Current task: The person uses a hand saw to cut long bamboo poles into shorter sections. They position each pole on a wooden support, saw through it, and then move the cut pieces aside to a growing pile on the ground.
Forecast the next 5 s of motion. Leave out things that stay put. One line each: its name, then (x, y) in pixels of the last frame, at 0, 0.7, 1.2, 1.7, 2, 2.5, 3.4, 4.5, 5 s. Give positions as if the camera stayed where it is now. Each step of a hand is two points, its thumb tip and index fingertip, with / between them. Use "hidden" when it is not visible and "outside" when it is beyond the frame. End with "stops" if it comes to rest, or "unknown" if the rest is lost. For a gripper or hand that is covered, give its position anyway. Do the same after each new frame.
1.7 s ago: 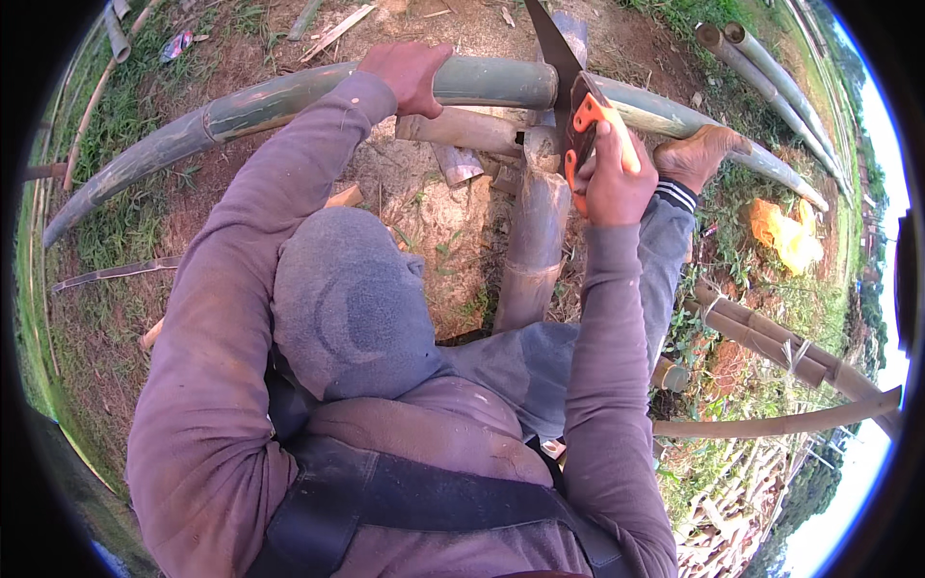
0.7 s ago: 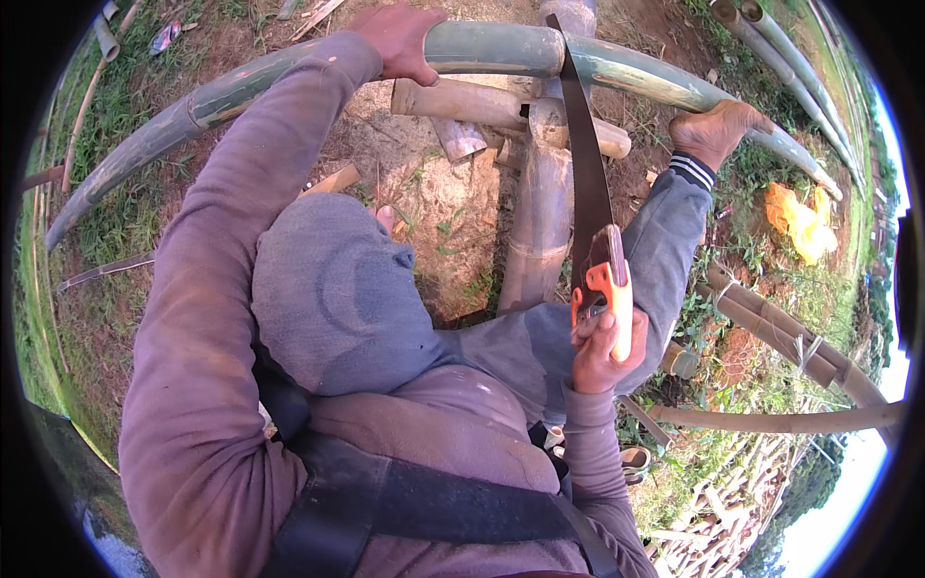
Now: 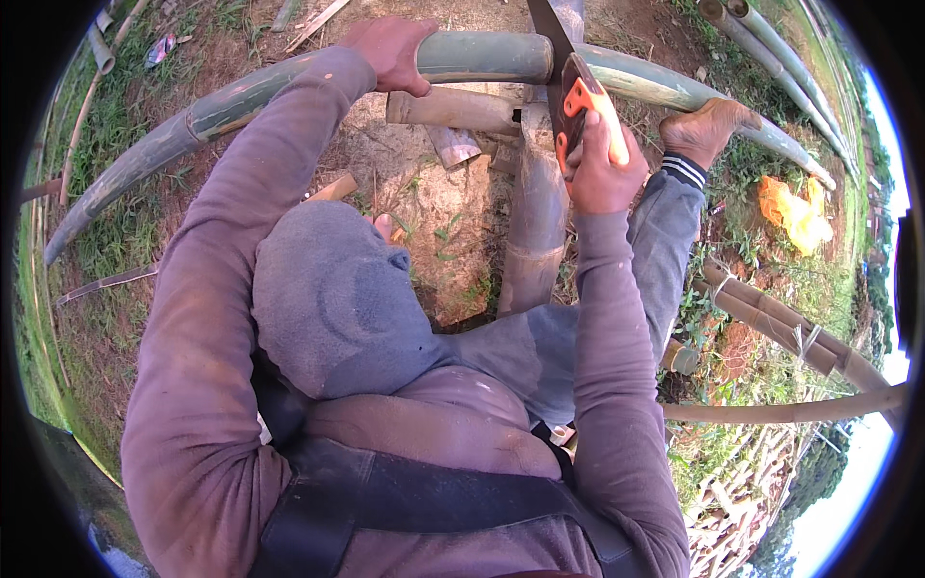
hand saw with orange handle: (571, 79) (569, 74) (573, 60) (575, 96) (580, 214) (570, 150) (569, 109) (563, 115) (564, 182)
left hand: (415, 85)/(429, 26) (406, 84)/(419, 25) (411, 86)/(425, 25) (412, 86)/(420, 27) (404, 90)/(411, 31) (403, 85)/(411, 26) (413, 90)/(426, 34) (409, 95)/(418, 38) (407, 97)/(413, 38)
right hand: (587, 134)/(583, 148) (574, 120)/(570, 136) (573, 84)/(569, 105) (585, 138)/(578, 154) (601, 290)/(598, 292) (588, 203)/(584, 218) (580, 150)/(576, 163) (566, 167)/(567, 172) (575, 237)/(575, 236)

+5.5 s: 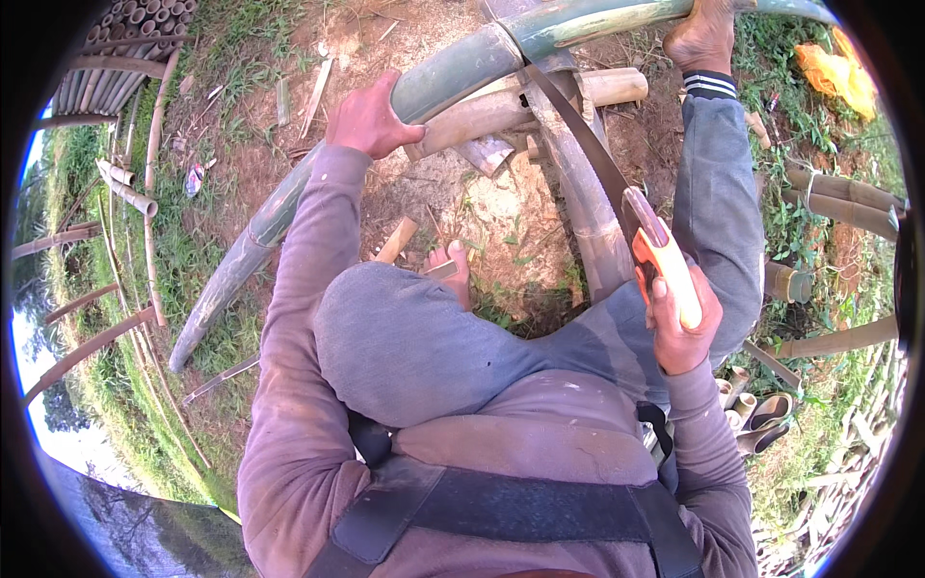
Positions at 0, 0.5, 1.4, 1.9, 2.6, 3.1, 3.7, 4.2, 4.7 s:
hand saw with orange handle: (622, 195) (634, 183) (538, 18) (539, 35) (450, 204) (378, 268) (378, 268) (378, 268) (472, 166)
long green bamboo pole: (484, 53) (484, 55) (479, 57) (481, 49) outside stops
short green bamboo section: hidden hidden hidden hidden (306, 225) (279, 317) (292, 320) (299, 432) (313, 461)
left hand: (415, 130)/(393, 80) (414, 132)/(390, 81) (424, 125)/(399, 72) (421, 124)/(397, 71) (415, 194)/(394, 132) (228, 314)/(217, 339) (272, 329)/(284, 311) (290, 453)/(303, 439) (327, 344)/(299, 343)
right hand: (638, 258)/(641, 245) (627, 244)/(634, 236) (537, 41)/(557, 54) (551, 78)/(565, 87) (541, 253)/(557, 213) (580, 129)/(551, 137) (584, 74)/(555, 89) (284, 215)/(310, 220) (453, 205)/(451, 185)

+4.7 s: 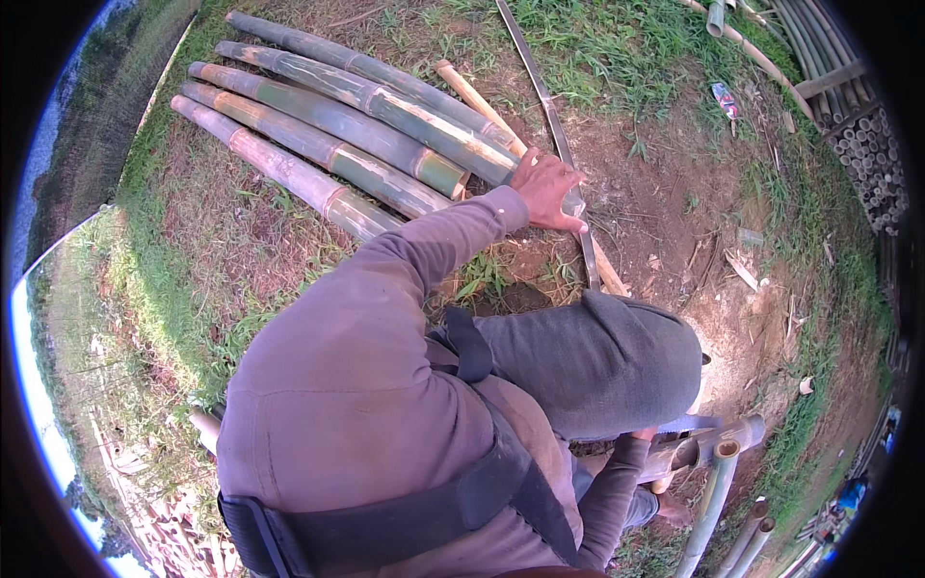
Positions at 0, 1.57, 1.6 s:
hand saw with orange handle: (679, 425) (656, 448) (661, 450)
long green bamboo pole: (708, 513) (699, 550) (703, 551)
left hand: (575, 222)/(574, 173) (698, 444)/(732, 439) (700, 442)/(733, 438)
right hand: (653, 390)/(655, 376) (588, 413)/(598, 407) (591, 415)/(600, 408)

